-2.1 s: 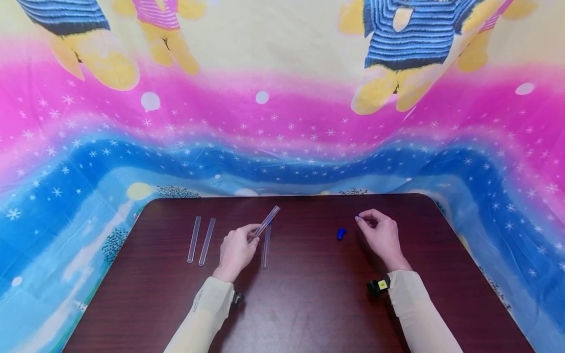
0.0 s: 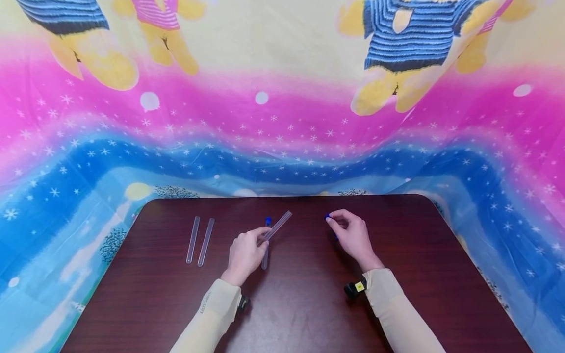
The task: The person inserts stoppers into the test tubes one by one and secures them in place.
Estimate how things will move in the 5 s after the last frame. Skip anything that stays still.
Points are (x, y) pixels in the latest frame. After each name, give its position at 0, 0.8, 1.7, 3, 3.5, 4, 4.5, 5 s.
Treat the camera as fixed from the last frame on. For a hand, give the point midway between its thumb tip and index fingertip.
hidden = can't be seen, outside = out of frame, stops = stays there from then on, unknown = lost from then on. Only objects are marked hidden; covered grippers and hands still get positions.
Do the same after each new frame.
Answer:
clear test tube: (275, 229) (277, 231) (281, 232) (285, 232) (288, 230) (289, 231) stops
blue stopper: (327, 217) (321, 216) (315, 215) (309, 214) (306, 213) (306, 212) (306, 211) (305, 207)
left hand: (272, 236) (275, 238) (278, 239) (281, 239) (283, 239) (286, 239) (289, 238) (290, 235)
right hand: (331, 219) (324, 218) (318, 217) (312, 214) (310, 214) (308, 215) stops

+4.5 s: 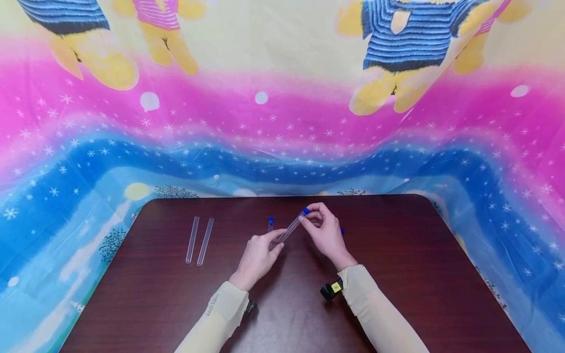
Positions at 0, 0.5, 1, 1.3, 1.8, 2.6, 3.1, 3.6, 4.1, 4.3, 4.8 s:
clear test tube: (290, 228) (291, 227) (290, 227) (290, 226) (291, 225) (292, 227) (291, 228) (290, 226) (285, 224) (282, 224) (278, 222)
blue stopper: (305, 211) (305, 207) (304, 209) (303, 207) (304, 206) (305, 209) (304, 210) (304, 207) (296, 204) (293, 204) (289, 203)
left hand: (288, 238) (289, 235) (288, 236) (289, 235) (291, 232) (292, 233) (291, 235) (290, 234) (284, 232) (282, 231) (278, 231)
right hand: (305, 215) (304, 212) (303, 212) (302, 210) (304, 209) (306, 211) (305, 212) (306, 210) (313, 209) (315, 209) (321, 210)

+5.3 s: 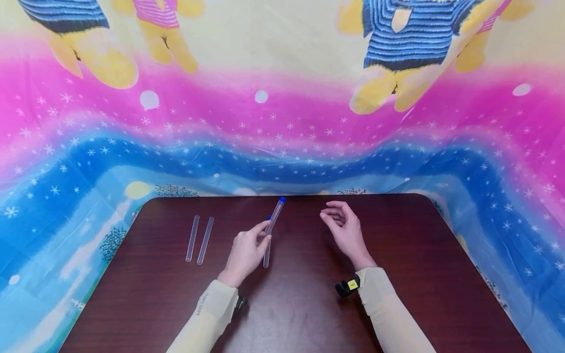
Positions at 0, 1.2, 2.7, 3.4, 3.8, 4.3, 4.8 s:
clear test tube: (273, 220) (259, 222) (251, 232) (251, 236) (250, 237) (250, 241) (251, 242)
blue stopper: (282, 200) (266, 201) (255, 210) (255, 214) stops
left hand: (273, 229) (261, 231) (253, 236) (254, 238) stops
right hand: (327, 209) (343, 213) (346, 225) (341, 235) (340, 236) stops

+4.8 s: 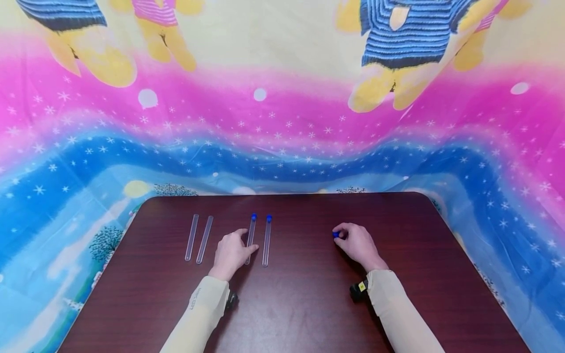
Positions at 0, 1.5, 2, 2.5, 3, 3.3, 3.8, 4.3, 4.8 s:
clear test tube: (204, 239) (204, 239) (210, 238) (212, 240) (213, 239) (216, 237) (220, 232) (226, 227) (233, 222)
left hand: (254, 239) (215, 233) (213, 235) (212, 242) (214, 242) (215, 242) (219, 238) (225, 232) (235, 227)

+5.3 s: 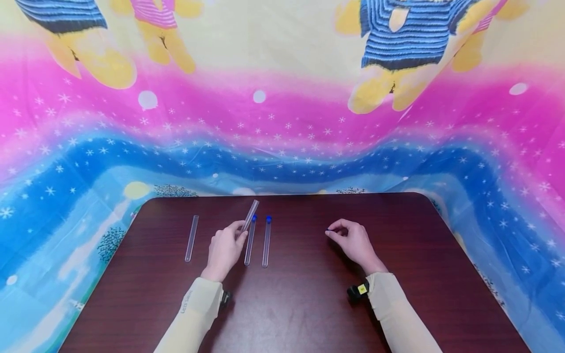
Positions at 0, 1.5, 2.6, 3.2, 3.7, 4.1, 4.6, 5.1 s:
clear test tube: (246, 222) (266, 222) (278, 228) (282, 230) (285, 231) stops
blue stopper: (328, 229) (319, 224) (314, 219) (311, 219) (308, 216) (306, 214) stops
left hand: (248, 228) (268, 227) (280, 234) (284, 236) (285, 238) stops
right hand: (331, 233) (322, 226) (318, 221) (315, 219) (312, 216) (310, 213) (308, 212) (306, 210)

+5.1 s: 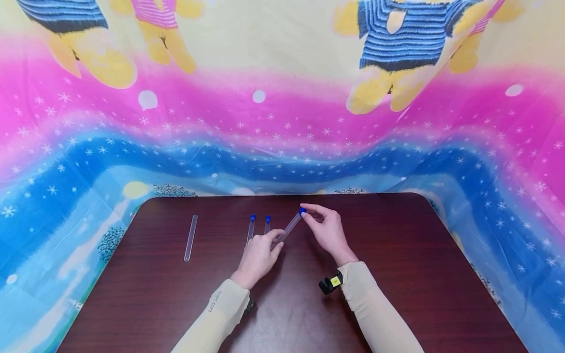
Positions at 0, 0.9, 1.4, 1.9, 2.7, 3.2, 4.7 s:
clear test tube: (288, 229) (289, 227) (288, 228) (291, 225) (290, 223) (291, 223) (286, 215)
blue stopper: (303, 210) (301, 208) (301, 209) (304, 206) (304, 202) (304, 202) (298, 197)
left hand: (287, 239) (288, 236) (289, 236) (291, 234) (291, 231) (292, 231) (285, 225)

